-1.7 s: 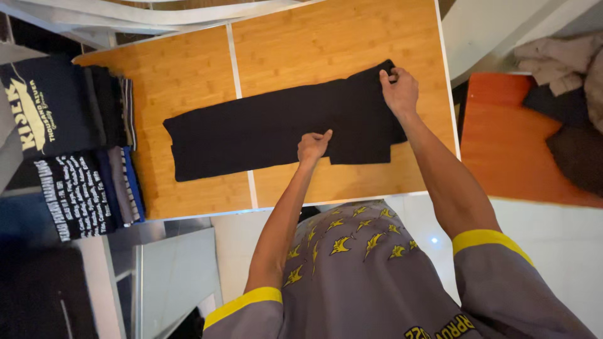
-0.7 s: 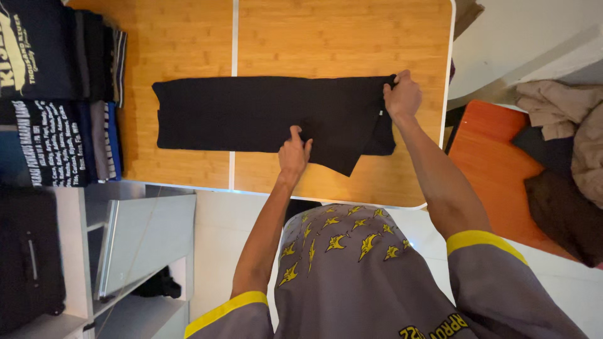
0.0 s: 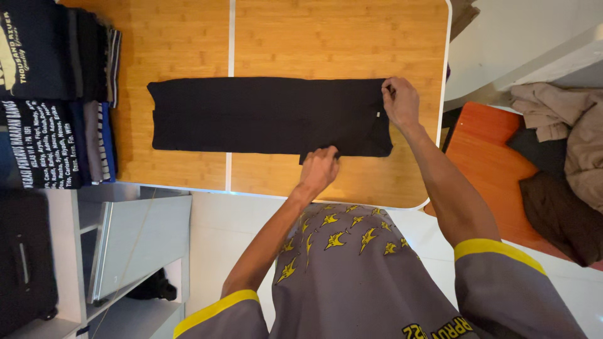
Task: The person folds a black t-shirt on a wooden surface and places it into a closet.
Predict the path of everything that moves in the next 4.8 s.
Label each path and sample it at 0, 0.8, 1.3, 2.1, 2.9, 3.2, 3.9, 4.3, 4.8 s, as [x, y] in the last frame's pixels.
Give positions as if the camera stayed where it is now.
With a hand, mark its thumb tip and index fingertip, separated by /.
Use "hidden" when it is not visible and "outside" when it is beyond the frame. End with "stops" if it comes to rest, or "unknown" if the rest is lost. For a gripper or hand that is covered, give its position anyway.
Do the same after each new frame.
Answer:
black t-shirt: [271, 116] [250, 124] [259, 128] [258, 127] [264, 132] [267, 130] [229, 148] [231, 154] [231, 154]
left hand: [336, 161]/[333, 157] [280, 112]/[279, 112] [286, 104]/[282, 106] [308, 149]/[283, 153] [315, 148]/[312, 152] [313, 145]/[311, 153] [318, 139]/[309, 118] [322, 140]/[312, 116] [331, 140]/[322, 114]
right hand: [384, 90]/[387, 85] [374, 94]/[378, 90] [384, 97]/[386, 96] [386, 100]/[392, 94] [392, 96]/[394, 94] [393, 93]/[396, 92] [340, 128]/[339, 104] [338, 135]/[340, 109] [337, 136]/[341, 109]

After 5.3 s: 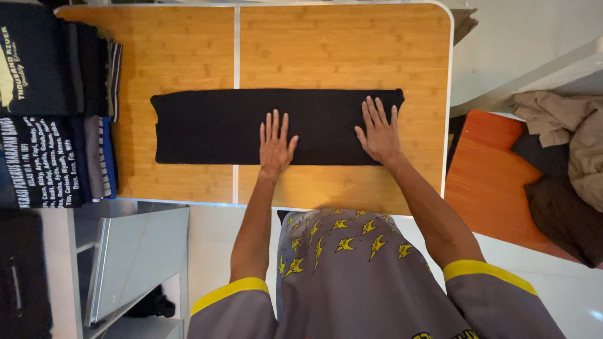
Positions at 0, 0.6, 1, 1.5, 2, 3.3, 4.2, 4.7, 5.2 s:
black t-shirt: [277, 127] [277, 127] [277, 127] [277, 127] [359, 142] [371, 145] [336, 122] [351, 139] [377, 162]
left hand: [298, 136]/[286, 114] [268, 126]/[255, 105] [262, 117]/[251, 94] [266, 115]/[250, 91] [266, 121]/[250, 119] [312, 136]/[313, 113] [298, 138]/[301, 120] [289, 137]/[284, 112] [288, 131]/[277, 121]
right hand: [356, 128]/[365, 102] [366, 117]/[385, 99] [319, 130]/[334, 110] [285, 133]/[298, 111] [282, 130]/[296, 110] [323, 113]/[310, 114] [307, 116]/[316, 100] [298, 139]/[311, 117] [320, 141]/[340, 124]

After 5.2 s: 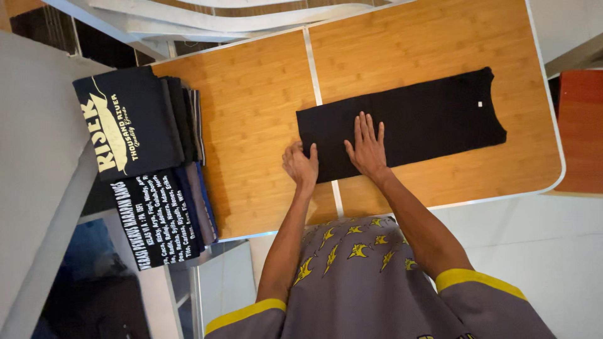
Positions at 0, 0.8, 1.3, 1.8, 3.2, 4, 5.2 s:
black t-shirt: [400, 125] [404, 127] [384, 131] [366, 129] [348, 131] [320, 126] [315, 131]
left hand: [313, 145]/[299, 142] [331, 126]/[322, 127] [364, 131]/[353, 126] [357, 155]/[344, 132] [312, 139]/[308, 131] [331, 116]/[295, 101] [300, 151]/[281, 138]
right hand: [346, 142]/[359, 118] [347, 135]/[356, 117] [375, 110]/[357, 115] [362, 119]/[365, 107] [332, 137]/[337, 115] [338, 95]/[317, 105] [337, 119]/[346, 88]

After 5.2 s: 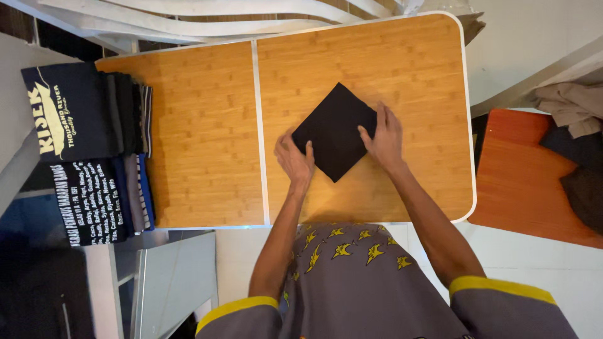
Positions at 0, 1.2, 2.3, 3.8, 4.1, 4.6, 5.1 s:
black t-shirt: [337, 131] [331, 156] [337, 165] [353, 155] [353, 155] [353, 155] [337, 145]
left hand: [315, 145]/[302, 126] [295, 138]/[290, 138] [308, 165]/[296, 156] [338, 215]/[336, 211] [341, 244]/[341, 241] [337, 200]/[332, 176] [331, 184]/[323, 161]
right hand: [362, 127]/[383, 102] [361, 133]/[363, 125] [370, 165]/[379, 163] outside outside [347, 230]/[348, 203] [347, 184]/[354, 160]

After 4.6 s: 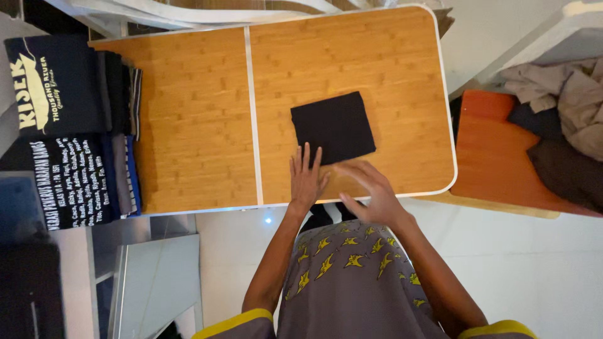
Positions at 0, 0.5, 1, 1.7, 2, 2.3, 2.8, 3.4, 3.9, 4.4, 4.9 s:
black t-shirt: [333, 128] [318, 118] [322, 119] [313, 131] [300, 140] [282, 144] [256, 136] [226, 114] [210, 100] [207, 93] [211, 94]
left hand: [328, 173]/[319, 150] [319, 159]/[307, 137] [304, 129]/[280, 129] [295, 140]/[291, 142] [279, 149]/[269, 144] [261, 151]/[251, 147] [230, 146]/[220, 145] [200, 134]/[189, 137] [185, 119]/[175, 126] [187, 114]/[175, 122] [194, 116]/[177, 122]
right hand: [345, 198]/[341, 171] [335, 155]/[338, 130] [338, 114]/[346, 89] [325, 108]/[331, 103] [312, 117]/[318, 110] [297, 122]/[303, 116] [269, 111]/[274, 107] [232, 84]/[238, 78] [210, 67]/[214, 58] [205, 61]/[212, 47] [211, 61]/[215, 45]

